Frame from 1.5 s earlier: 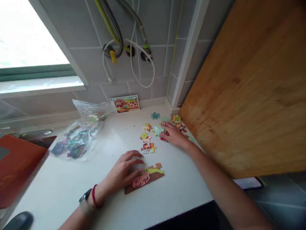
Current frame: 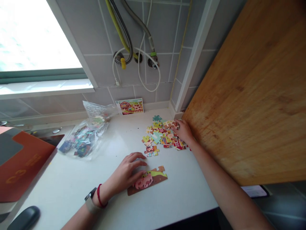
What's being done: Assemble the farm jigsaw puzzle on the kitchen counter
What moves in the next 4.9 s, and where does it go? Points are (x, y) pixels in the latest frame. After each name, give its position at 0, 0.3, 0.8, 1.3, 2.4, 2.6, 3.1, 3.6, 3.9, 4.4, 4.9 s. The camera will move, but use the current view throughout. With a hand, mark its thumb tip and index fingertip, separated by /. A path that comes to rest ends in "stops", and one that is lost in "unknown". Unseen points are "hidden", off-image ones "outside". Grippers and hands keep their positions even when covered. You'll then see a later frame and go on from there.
puzzle piece with white fence: hidden (181, 122) (169, 126) (142, 153) (154, 157) (156, 158) (165, 162) (166, 161) (169, 166) (169, 172) (169, 176)
peach and brown puzzle piece: hidden hidden hidden (149, 156) (162, 158) (166, 159) (175, 161) (176, 161) (178, 163) hidden hidden
left hand: (144, 171)/(148, 167) (147, 180)/(149, 169) (143, 167)/(146, 164) (138, 158)/(138, 150) (141, 166)/(142, 158) (145, 174)/(147, 167) (152, 189)/(162, 178) (151, 183)/(160, 178) stops
right hand: (173, 127)/(173, 120) (177, 122)/(178, 117) (174, 122)/(175, 122) (147, 150)/(150, 148) (151, 151)/(153, 152) (154, 153)/(157, 152) (163, 157)/(166, 156) (165, 157)/(167, 158) (167, 162)/(169, 159) (168, 173)/(167, 166) (167, 172)/(166, 170)

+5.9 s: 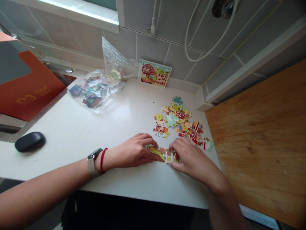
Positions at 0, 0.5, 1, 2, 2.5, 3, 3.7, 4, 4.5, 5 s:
puzzle piece with white fence: (170, 157) (169, 155) (170, 156) (175, 144) hidden hidden hidden hidden hidden hidden
peach and brown puzzle piece: hidden hidden hidden (185, 136) (166, 149) (164, 145) (164, 143) (163, 140) (166, 141) (168, 152)
left hand: (153, 160)/(162, 159) (152, 161)/(161, 160) (153, 160)/(160, 160) (153, 161)/(163, 161) (152, 158)/(162, 159) (152, 156)/(162, 155) (151, 156)/(161, 155) (149, 150)/(159, 149) (149, 150)/(158, 149) (151, 152)/(156, 148)
right hand: (172, 160)/(172, 155) (170, 160)/(169, 154) (170, 160)/(169, 155) (175, 134)/(174, 131) (163, 139)/(163, 139) (164, 136)/(162, 133) (167, 143)/(161, 129) (165, 142)/(166, 134) (165, 142)/(170, 139) (165, 146)/(166, 144)

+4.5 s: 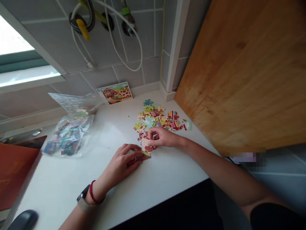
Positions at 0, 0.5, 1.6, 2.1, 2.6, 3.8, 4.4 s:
joined puzzle strip with pink pig: (140, 157) (140, 157) (138, 159) (137, 165) (136, 167) (129, 172) (129, 172)
peach and brown puzzle piece: (147, 144) (155, 152) (153, 142) (163, 120) hidden hidden hidden
left hand: (139, 160)/(146, 154) (142, 161)/(145, 154) (141, 162)/(146, 155) (144, 166)/(143, 158) (138, 158)/(140, 156) (142, 163)/(143, 152) (141, 159)/(140, 146)
right hand: (146, 145)/(151, 140) (150, 148)/(151, 146) (149, 136)/(146, 134) (160, 117)/(163, 112) (156, 138)/(155, 133) (145, 150)/(139, 147) (159, 125)/(158, 117)

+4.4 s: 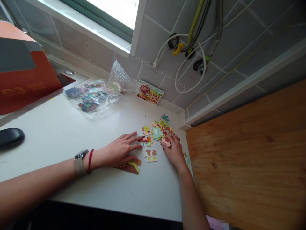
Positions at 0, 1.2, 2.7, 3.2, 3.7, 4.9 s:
red and yellow barn puzzle piece: hidden hidden (158, 144) (139, 158) (141, 147) (138, 145)
left hand: (137, 160)/(143, 148) (134, 152)/(140, 144) (138, 150)/(139, 150) (136, 158)/(141, 155) (138, 150)/(140, 149) (134, 146)/(139, 144)
right hand: (163, 142)/(166, 135) (178, 131)/(179, 129) (159, 136)/(156, 135) (158, 138)/(155, 135) (160, 137)/(159, 132) (147, 139)/(148, 132)

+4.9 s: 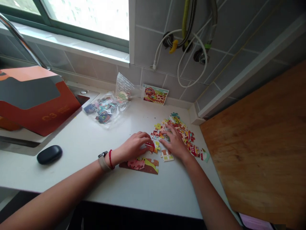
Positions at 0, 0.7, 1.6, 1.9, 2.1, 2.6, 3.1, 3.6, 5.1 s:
red and yellow barn puzzle piece: (153, 146) (148, 140) (152, 140) (151, 141) (151, 140) (152, 142) (152, 138) (153, 138) (155, 139)
red and white puzzle piece: (156, 135) (156, 142) (150, 151) (150, 151) (150, 151) hidden hidden hidden hidden
left hand: (149, 147)/(153, 145) (148, 141)/(149, 139) (149, 148)/(151, 145) (149, 151)/(151, 144) (150, 150)/(151, 145) (148, 153)/(152, 146) (149, 148)/(153, 145) (149, 149)/(153, 147) (148, 149)/(154, 149)
right hand: (160, 139)/(160, 133) (161, 146)/(162, 140) (154, 153)/(150, 148) (153, 155)/(150, 148) (152, 155)/(150, 149) (182, 133)/(184, 130) (182, 130)/(183, 125) (174, 134)/(176, 128) unknown

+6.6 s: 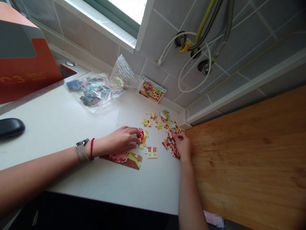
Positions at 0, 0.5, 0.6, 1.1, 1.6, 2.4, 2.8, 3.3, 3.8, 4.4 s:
left hand: (135, 144)/(142, 144) (135, 145)/(142, 144) (135, 145)/(142, 144) (134, 145)/(138, 131) (136, 144)/(139, 134) (136, 140)/(140, 140) (136, 140)/(140, 139) (136, 140)/(140, 138) (136, 140)/(140, 138) (136, 145)/(143, 140)
right hand: (173, 133)/(175, 136) (168, 136)/(170, 132) (168, 136)/(171, 131) (175, 134)/(175, 129) (177, 132)/(178, 129) (194, 133)/(193, 130) (168, 142)/(173, 139) (169, 135)/(174, 131) (162, 134)/(167, 126) (155, 137)/(158, 127)

